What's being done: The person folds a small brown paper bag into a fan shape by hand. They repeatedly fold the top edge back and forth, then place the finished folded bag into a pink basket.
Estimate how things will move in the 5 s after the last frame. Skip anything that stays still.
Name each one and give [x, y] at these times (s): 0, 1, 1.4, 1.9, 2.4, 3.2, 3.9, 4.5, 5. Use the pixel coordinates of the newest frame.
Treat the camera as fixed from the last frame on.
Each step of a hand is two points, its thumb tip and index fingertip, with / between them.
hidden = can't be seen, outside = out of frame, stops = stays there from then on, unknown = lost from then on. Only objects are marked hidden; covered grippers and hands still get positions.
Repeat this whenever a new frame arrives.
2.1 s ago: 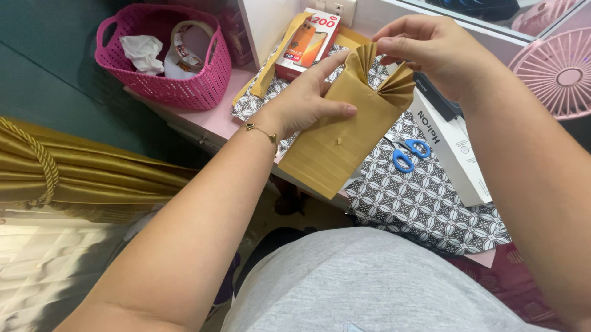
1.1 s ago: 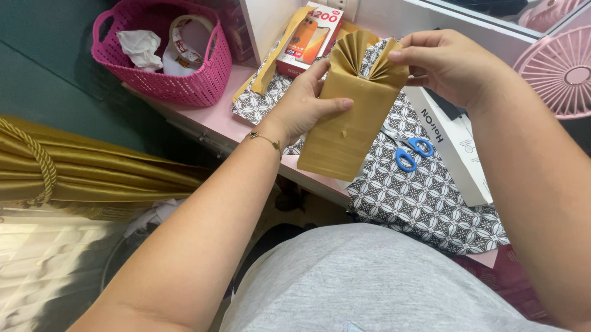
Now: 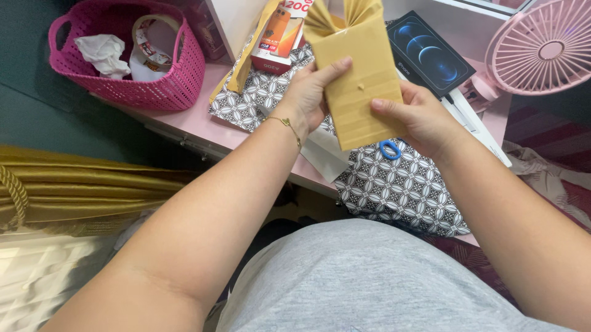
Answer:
golden-brown paper package with fan-pleated top: [356, 76] [391, 112] [380, 120] [372, 119] [376, 110] [293, 83] [255, 44] [276, 47] [281, 53]
left hand: [347, 58]/[347, 52] [294, 110]/[311, 95] [288, 109]/[304, 99] [285, 112]/[291, 102] [289, 112]/[291, 110] [166, 181]/[172, 176] [244, 53]/[253, 32] [271, 55]/[280, 32] [275, 63]/[284, 39]
right hand: [377, 101]/[367, 86] [404, 134]/[404, 124] [386, 143]/[391, 132] [377, 139]/[384, 133] [382, 131]/[388, 125] [315, 102]/[314, 86] [265, 64]/[279, 51] [284, 50]/[288, 43] [299, 48]/[306, 48]

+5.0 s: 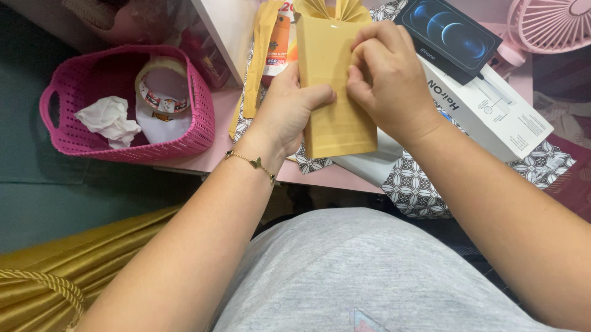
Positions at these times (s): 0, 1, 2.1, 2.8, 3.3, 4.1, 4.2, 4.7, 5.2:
golden-brown paper package with fan-pleated top: [334, 81] [269, 116] [420, 72] [381, 107] [399, 98] [375, 71] [370, 73] [362, 66] [364, 76]
left hand: [333, 94]/[333, 64] [264, 111]/[261, 106] [379, 58]/[389, 64] [379, 131]/[364, 116] [390, 140]/[375, 107] [375, 103]/[362, 87] [351, 88]/[354, 76] [347, 60]/[388, 52] [352, 68]/[391, 41]
right hand: [354, 73]/[365, 73] [414, 147]/[412, 107] [454, 96]/[443, 78] [400, 130]/[396, 119] [405, 101]/[413, 55] [388, 102]/[396, 62] [392, 111]/[410, 58] [388, 168]/[388, 104] [383, 147]/[380, 84]

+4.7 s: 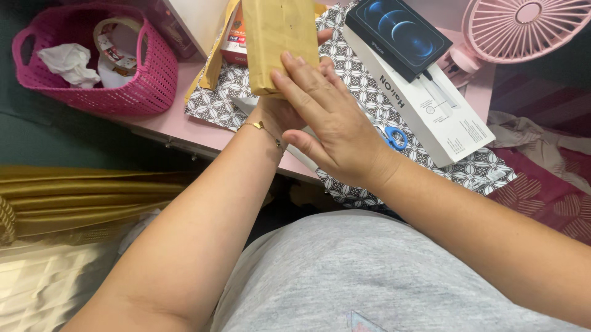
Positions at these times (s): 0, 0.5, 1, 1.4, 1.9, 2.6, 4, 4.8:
golden-brown paper package with fan-pleated top: [281, 39] [273, 44] [254, 51] [248, 59] [274, 68] [292, 83] [34, 20] [72, 30]
left hand: [285, 38]/[328, 35] [272, 40]/[314, 18] [268, 55]/[306, 46] [264, 52]/[301, 34] [254, 77]/[272, 88] [290, 80]/[283, 60] [40, 34]/[9, 13] [78, 42]/[82, 14]
right hand: [283, 136]/[279, 69] [281, 115]/[280, 51] [293, 99]/[290, 81] [288, 92]/[275, 81] [322, 74]/[312, 62] [323, 100]/[317, 88] [291, 91]/[290, 86] [262, 84]/[263, 80]

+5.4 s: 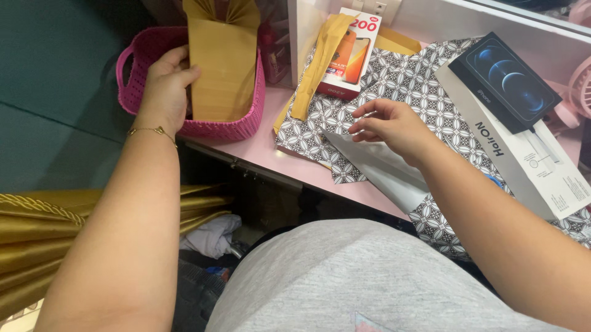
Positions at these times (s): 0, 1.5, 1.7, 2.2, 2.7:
golden-brown paper package with fan-pleated top: [223, 61] [232, 79] stops
golden-brown paper strip offcut: [319, 63] [289, 138] [252, 176] [152, 111] [166, 56]
left hand: [198, 66]/[199, 44] [250, 162]/[271, 137] [224, 202]/[233, 186] [149, 151]/[141, 148] [163, 82]/[152, 48]
right hand: [360, 122]/[356, 117] [357, 140]/[351, 132] [351, 142]/[342, 134] [337, 143]/[328, 137] [350, 136]/[341, 130]

